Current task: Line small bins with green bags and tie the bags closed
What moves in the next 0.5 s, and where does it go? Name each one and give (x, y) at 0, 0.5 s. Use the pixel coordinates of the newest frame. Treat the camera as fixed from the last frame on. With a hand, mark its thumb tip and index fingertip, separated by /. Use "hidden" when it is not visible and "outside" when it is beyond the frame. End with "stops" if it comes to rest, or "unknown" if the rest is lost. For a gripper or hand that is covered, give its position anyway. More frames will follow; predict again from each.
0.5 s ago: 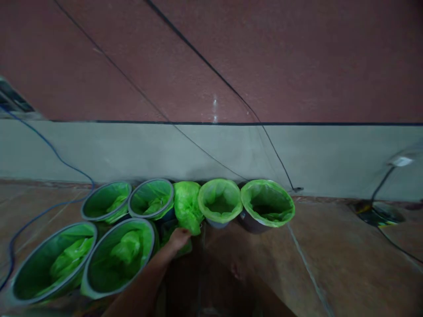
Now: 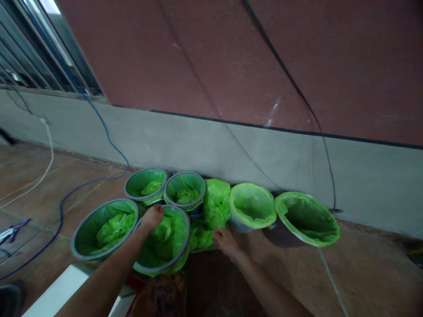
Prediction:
left hand: (163, 210)/(165, 213) (170, 199)/(168, 201)

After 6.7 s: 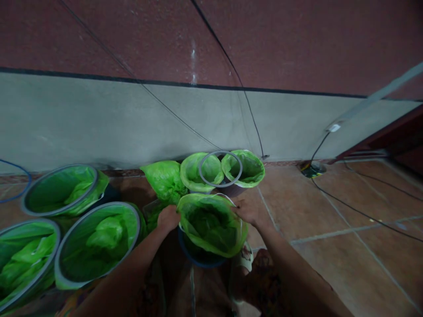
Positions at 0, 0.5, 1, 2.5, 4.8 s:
green drawstring bag: (211, 225) (209, 230) (208, 226) (202, 229) (207, 226)
right hand: (230, 210)/(230, 214) (229, 235)/(229, 236) (230, 225)/(228, 224) (210, 211)/(211, 212) (224, 204)/(221, 207)

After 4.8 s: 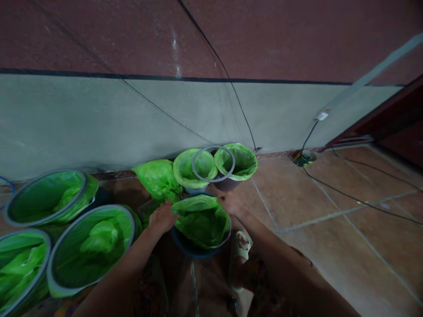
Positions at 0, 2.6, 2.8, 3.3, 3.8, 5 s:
green drawstring bag: (202, 222) (199, 227) stops
left hand: (177, 215)/(170, 204) (196, 265)/(199, 260) (210, 253)/(213, 245) (225, 247)/(228, 237) (216, 223)/(215, 223) (184, 206)/(185, 206)

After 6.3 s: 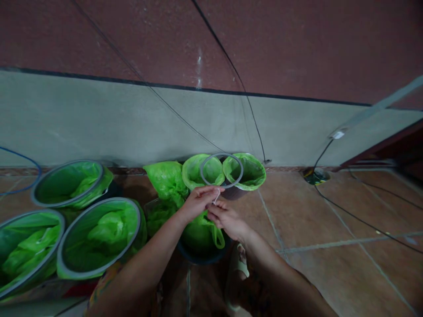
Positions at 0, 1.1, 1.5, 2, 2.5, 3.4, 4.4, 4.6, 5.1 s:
green drawstring bag: (202, 232) (208, 232) (207, 229) (210, 231) (207, 228) (208, 231) stops
left hand: (219, 191)/(224, 192) (217, 210)/(217, 220) (210, 210)/(216, 212) (215, 206)/(219, 205) (205, 205)/(206, 210) (220, 210)/(217, 218) (214, 208)/(222, 205) (214, 207)/(220, 200) (213, 209)/(216, 205)
right hand: (206, 205)/(208, 211) (215, 207)/(213, 206) (218, 205)/(217, 211) (215, 209)/(212, 207) unknown

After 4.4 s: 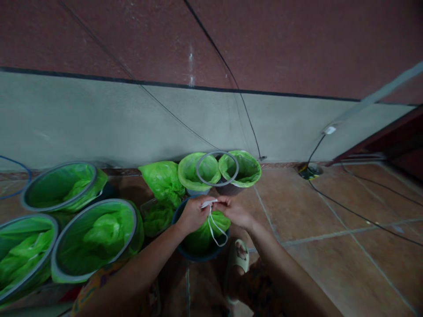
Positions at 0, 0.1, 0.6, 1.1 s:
left hand: (210, 205)/(217, 202) (210, 204)/(216, 198) (209, 207)/(211, 202) (200, 211)/(203, 207)
right hand: (212, 207)/(210, 210) (210, 209)/(209, 213) (214, 207)/(215, 213) (218, 223)/(210, 199)

